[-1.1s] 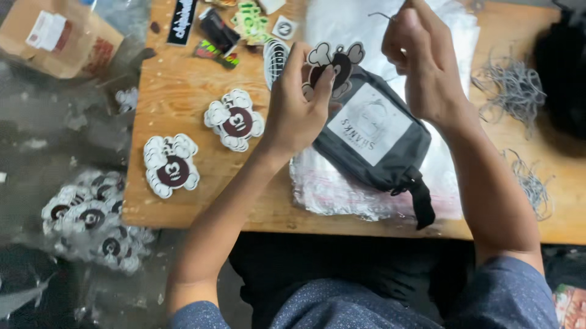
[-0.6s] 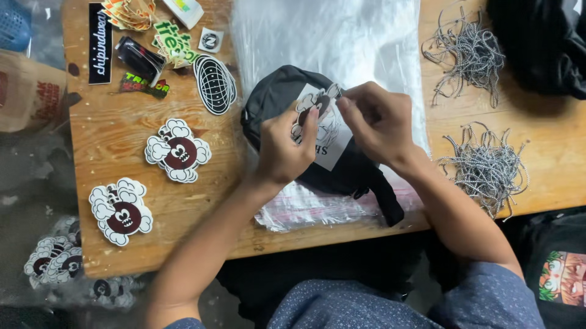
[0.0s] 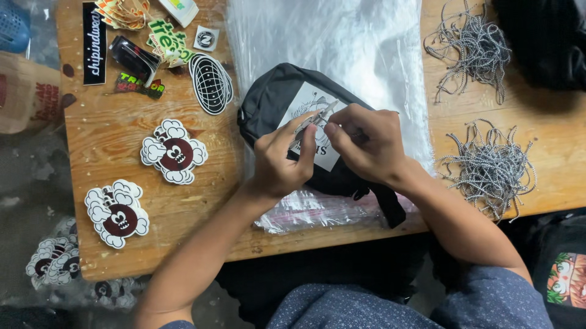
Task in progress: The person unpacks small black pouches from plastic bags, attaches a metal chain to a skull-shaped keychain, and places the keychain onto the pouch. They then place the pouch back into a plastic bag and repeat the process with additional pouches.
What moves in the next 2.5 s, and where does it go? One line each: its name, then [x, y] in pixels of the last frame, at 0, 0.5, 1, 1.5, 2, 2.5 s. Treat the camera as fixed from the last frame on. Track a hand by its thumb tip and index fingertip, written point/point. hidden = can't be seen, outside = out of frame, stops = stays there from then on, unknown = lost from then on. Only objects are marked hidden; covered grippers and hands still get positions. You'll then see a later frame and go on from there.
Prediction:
right hand: [330, 125]/[328, 128] [332, 121]/[332, 129] [330, 121]/[333, 129] [334, 120]/[340, 131] [330, 126]/[332, 130] [330, 124]/[323, 116]

